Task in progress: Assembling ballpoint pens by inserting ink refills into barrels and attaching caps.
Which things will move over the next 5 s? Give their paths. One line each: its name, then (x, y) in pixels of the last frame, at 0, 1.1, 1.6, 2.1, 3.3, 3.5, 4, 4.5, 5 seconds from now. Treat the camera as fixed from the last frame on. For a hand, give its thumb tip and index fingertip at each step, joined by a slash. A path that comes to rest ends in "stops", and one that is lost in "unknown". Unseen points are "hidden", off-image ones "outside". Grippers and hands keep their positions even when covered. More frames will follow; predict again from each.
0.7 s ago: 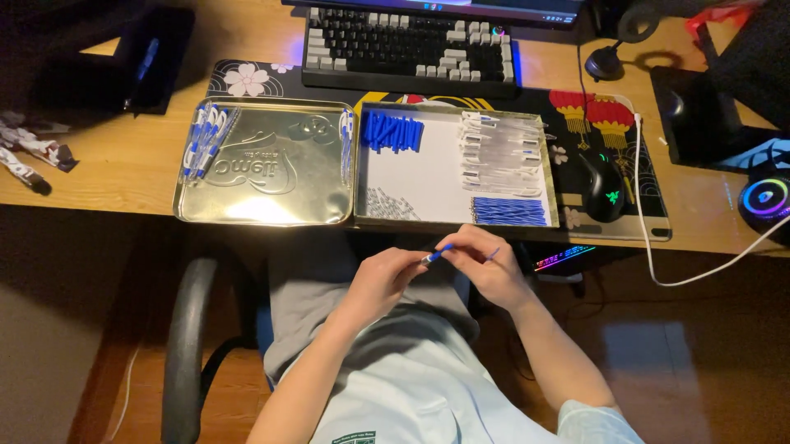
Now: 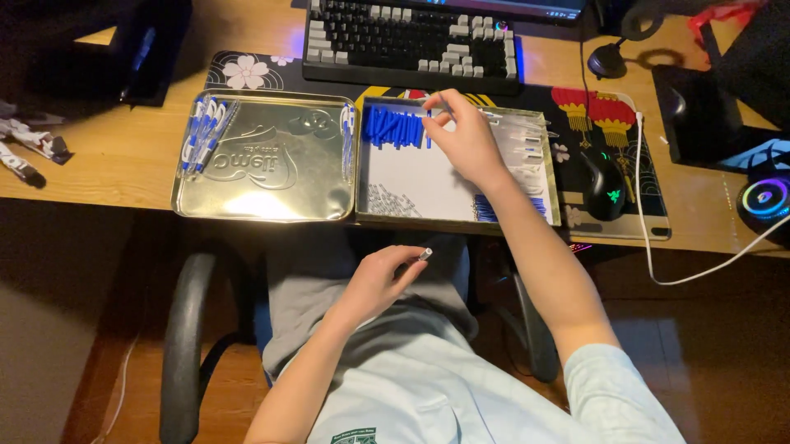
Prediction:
clear pen barrel with white clip: (417, 259) (403, 253) (421, 219) (492, 151) hidden hidden hidden hidden hidden
thin blue ink refill: hidden hidden (406, 219) (423, 217) (432, 219) (433, 219) (436, 218) (469, 278) (462, 270)
thin blue pen rod: hidden hidden hidden (545, 154) (516, 168) (516, 167) (514, 191) (438, 152) (406, 158)
left hand: (422, 265)/(427, 256) (394, 243)/(391, 215) (367, 224)/(371, 214) (402, 245)/(408, 242) (409, 246)/(413, 248) (409, 246)/(413, 250) (410, 246)/(414, 248) (437, 285)/(438, 282) (430, 280)/(433, 279)
right hand: (426, 125)/(425, 109) (423, 217)/(415, 216) (435, 227)/(420, 216) (469, 161)/(471, 150) (504, 182)/(505, 173) (506, 184)/(506, 174) (470, 195)/(460, 183) (417, 174)/(417, 168) (390, 183)/(398, 186)

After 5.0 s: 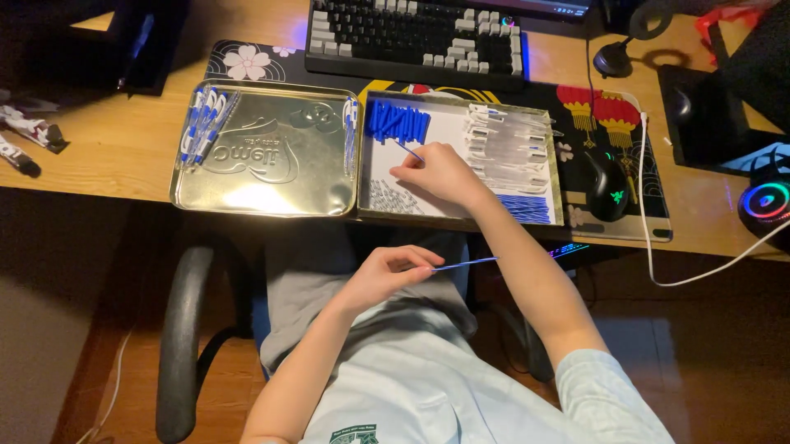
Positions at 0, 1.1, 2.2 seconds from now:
thin blue pen rod: (409, 150) (517, 182) (548, 174)
left hand: (431, 274)/(433, 273) (390, 230)/(408, 216) (358, 217)/(375, 207)
right hand: (392, 175)/(400, 178) (506, 182)/(499, 180) (527, 173)/(523, 184)

